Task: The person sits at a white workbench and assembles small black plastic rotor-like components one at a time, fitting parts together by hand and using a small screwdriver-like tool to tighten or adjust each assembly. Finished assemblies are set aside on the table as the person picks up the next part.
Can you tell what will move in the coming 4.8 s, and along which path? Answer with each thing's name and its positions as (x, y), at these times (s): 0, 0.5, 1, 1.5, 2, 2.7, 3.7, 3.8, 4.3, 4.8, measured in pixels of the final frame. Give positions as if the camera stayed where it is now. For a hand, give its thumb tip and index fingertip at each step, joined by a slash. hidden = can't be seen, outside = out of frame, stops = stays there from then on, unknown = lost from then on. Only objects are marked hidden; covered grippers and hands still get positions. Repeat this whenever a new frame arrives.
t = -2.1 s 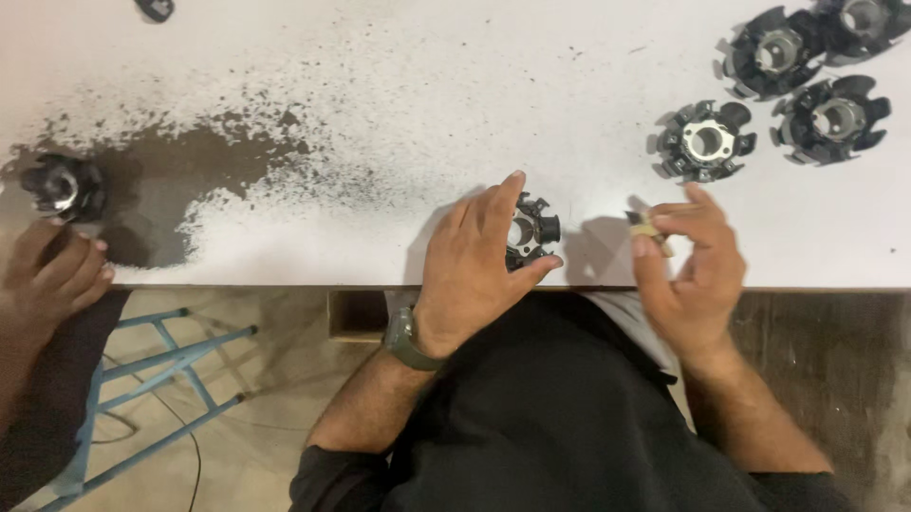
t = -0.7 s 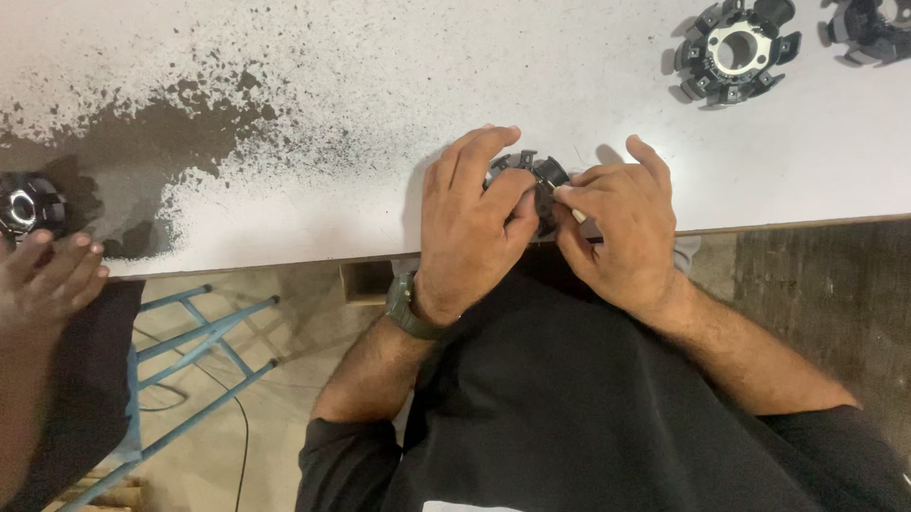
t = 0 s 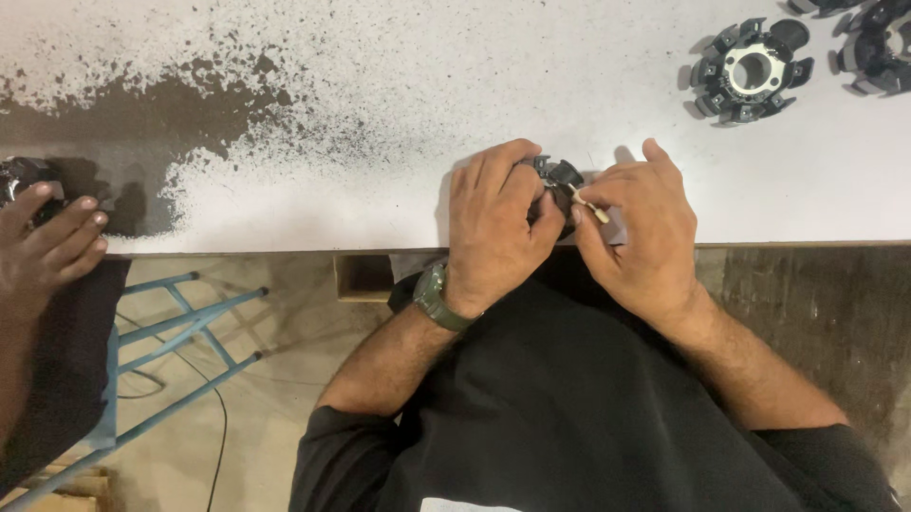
small blade tool with cream handle: (594, 210) (584, 215) (595, 192) (589, 195) (587, 194) (577, 213) (680, 151) (713, 126) (731, 118) (611, 189)
black stator with metal hub: (548, 195) (546, 195) (539, 204) (541, 200) (545, 203) (542, 206) (652, 159) (684, 140) (703, 130) (729, 130)
black stator with metal hub: (21, 192) (21, 192) (21, 192) (21, 192) (21, 192) (21, 192) (21, 192) (21, 192) (586, 147) (559, 195)
left hand: (546, 197)/(536, 190) (546, 198)/(536, 191) (537, 197)/(531, 158) (528, 192)/(529, 162) (534, 204)/(543, 183) (532, 192)/(531, 177) (530, 52)/outside outside (584, 193)/(585, 55) (576, 252)/(534, 125)
right hand: (579, 204)/(588, 193) (572, 208)/(574, 198) (584, 187)/(588, 175) (574, 189)/(582, 180) (571, 191)/(578, 180) (559, 210)/(565, 194) (661, 145)/(673, 135) (696, 124)/(710, 119) (720, 128)/(737, 120) (601, 187)/(616, 168)

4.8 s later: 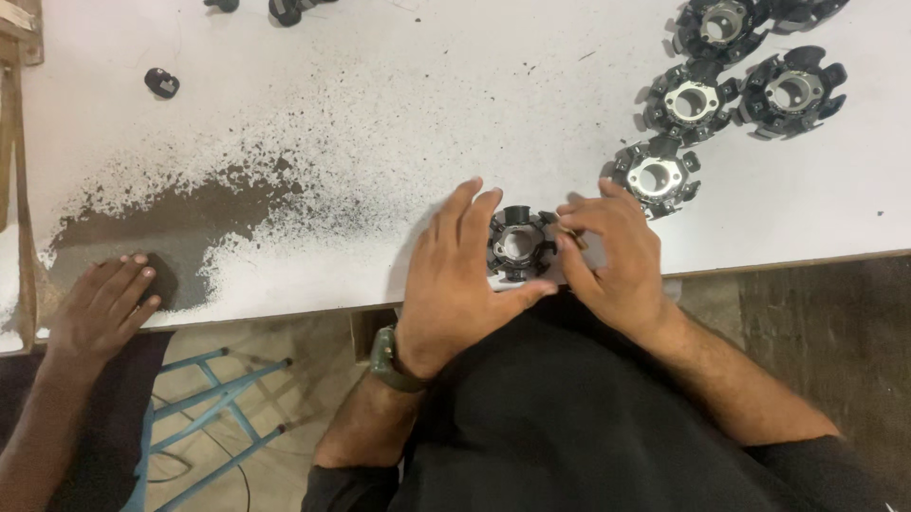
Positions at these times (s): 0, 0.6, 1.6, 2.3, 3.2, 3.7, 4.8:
small blade tool with cream handle: (571, 235) (546, 245) (544, 260) (549, 257) (548, 257) (560, 255) (554, 239)
left hand: (550, 292)/(492, 190) (510, 261)/(516, 235) (513, 253)/(509, 244) (518, 253)/(507, 251) (519, 261)/(515, 247) (524, 244)/(512, 243) (507, 236)/(503, 221)
right hand: (563, 234)/(570, 217) (547, 250)/(548, 234) (538, 258)/(536, 244) (544, 259)/(544, 245) (541, 257)/(539, 245) (552, 257)/(552, 243) (545, 237)/(548, 226)

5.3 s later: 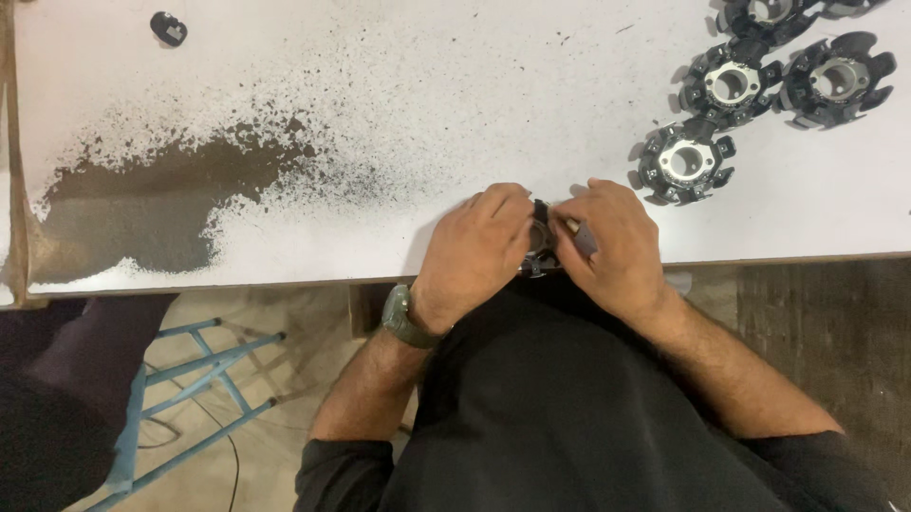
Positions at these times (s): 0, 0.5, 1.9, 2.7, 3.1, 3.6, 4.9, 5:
small blade tool with cream handle: (568, 223) (554, 234) (560, 222) (753, 188) (753, 188) (753, 188) (794, 149) (759, 59)
black stator with metal hub: (685, 161) (685, 161) (685, 161) (675, 177) (735, 84) (684, 112) hidden hidden
black stator with metal hub: (530, 238) (528, 240) (540, 232) (670, 162) (728, 70) (676, 103) hidden hidden
black stator with metal hub: (837, 80) (837, 80) (837, 80) (814, 88) outside outside hidden hidden
black stator with metal hub: (766, 9) (766, 9) (766, 9) (766, 9) outside outside hidden hidden
left hand: (526, 225)/(528, 206) (518, 231)/(517, 209) (507, 223)/(500, 202) (681, 215)/(717, 122) (736, 136)/(780, 18) (684, 163)/(716, 53) (488, 350)/(496, 315) (449, 303)/(449, 287)
right hand: (557, 226)/(560, 209) (548, 238)/(551, 225) (556, 228)/(559, 221) (749, 137)/(798, 92) (800, 23)/outside (728, 16)/outside (770, 157)/(796, 149) (735, 71)/(761, 70)

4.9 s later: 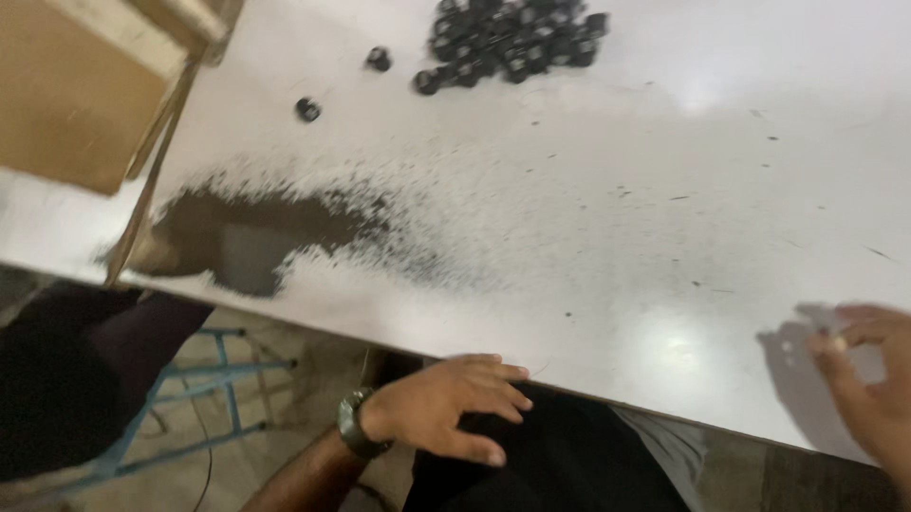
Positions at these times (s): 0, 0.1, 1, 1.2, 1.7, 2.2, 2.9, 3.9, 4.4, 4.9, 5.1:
small blade tool with cream handle: (833, 338) (805, 247) (631, 363) (626, 353) (644, 342) (657, 338) (616, 325) (601, 396) (604, 399) (599, 393) (590, 393)
small black coil bobbin: hidden hidden hidden hidden hidden (506, 281) (580, 343) (592, 362) stops
small black coil bobbin: hidden hidden hidden hidden (534, 183) (609, 237) stops
small black coil bobbin: hidden hidden hidden hidden (517, 230) (496, 238) stops
left hand: (495, 453)/(509, 418) (469, 394)/(472, 377) (493, 88)/(465, 27) (508, 80)/(479, 22) (526, 236)/(520, 203) (543, 338)/(520, 314) (577, 358)/(580, 330) (575, 377)/(574, 360) (574, 376)/(579, 371) (569, 373)/(570, 363) (569, 374)/(572, 363)
right hand: (810, 335)/(838, 334) (784, 247)/(810, 252) (639, 368)/(645, 376) (628, 361)/(628, 369) (629, 344)/(630, 343) (640, 335)/(662, 325) (604, 365)/(610, 330) (594, 397)/(607, 390) (594, 393)/(602, 387) (595, 398)/(601, 396) (585, 399)/(593, 400)

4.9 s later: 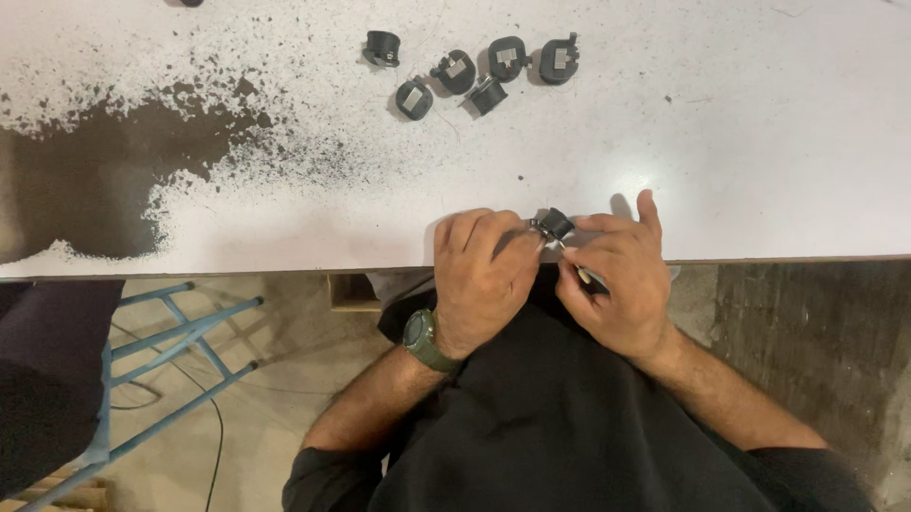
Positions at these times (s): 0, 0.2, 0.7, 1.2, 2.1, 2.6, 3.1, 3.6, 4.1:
small blade tool with cream handle: (572, 259) (564, 262) (576, 242) (582, 198) (576, 207) (586, 210) (564, 254) (715, 163) (600, 181)
small black coil bobbin: (554, 225) (551, 224) (551, 221) (553, 227) (552, 235) (548, 235) (553, 241) (802, 32) hidden
small black coil bobbin: (487, 95) (487, 95) (487, 95) (487, 95) (487, 95) (487, 95) (487, 95) (526, 150) (563, 203)
small black coil bobbin: (507, 57) (507, 57) (507, 57) (507, 57) (507, 57) (507, 57) (507, 57) (505, 37) (465, 4)
left hand: (535, 243)/(535, 233) (536, 245)/(537, 232) (521, 235)/(518, 216) (526, 225)/(523, 215) (540, 242)/(545, 229) (523, 241)/(514, 237) (531, 252)/(524, 249) (537, 125)/(521, 31) (569, 226)/(552, 189)
right hand: (567, 261)/(573, 258) (557, 265)/(566, 265) (575, 250)/(567, 246) (554, 246)/(571, 217) (549, 252)/(567, 226) (558, 255)/(571, 237) (559, 273)/(566, 265) (715, 173)/(737, 159) (567, 247)/(583, 196)

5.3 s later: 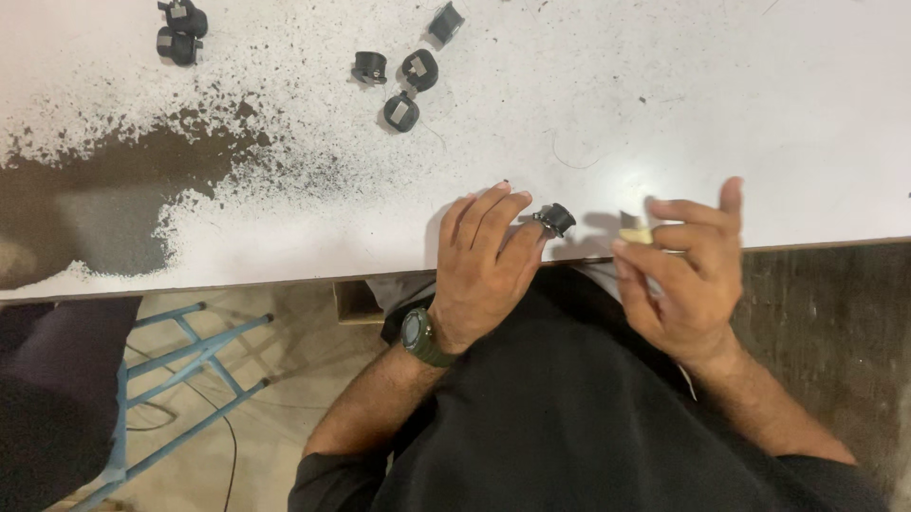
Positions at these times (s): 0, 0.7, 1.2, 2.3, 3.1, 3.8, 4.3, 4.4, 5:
small blade tool with cream handle: (635, 232) (577, 258) (571, 258) (605, 194) (584, 221) (571, 211) (572, 211) (574, 210) (568, 256)
small black coil bobbin: (555, 219) (553, 219) (553, 220) (558, 215) (555, 248) (545, 233) (548, 236) stops
left hand: (541, 241)/(535, 227) (533, 240)/(539, 229) (543, 240)/(545, 234) (509, 232)/(510, 209) (487, 226)/(494, 221) (519, 256)/(519, 246) (522, 241)/(515, 230) (523, 243)/(518, 232) (534, 254)/(524, 249)
right hand: (614, 250)/(617, 241) (565, 253)/(572, 242) (563, 256)/(568, 245) (580, 233)/(585, 210) (551, 253)/(563, 234) (543, 252)/(558, 224) (547, 255)/(561, 227) (551, 254)/(562, 224) (561, 263)/(568, 256)

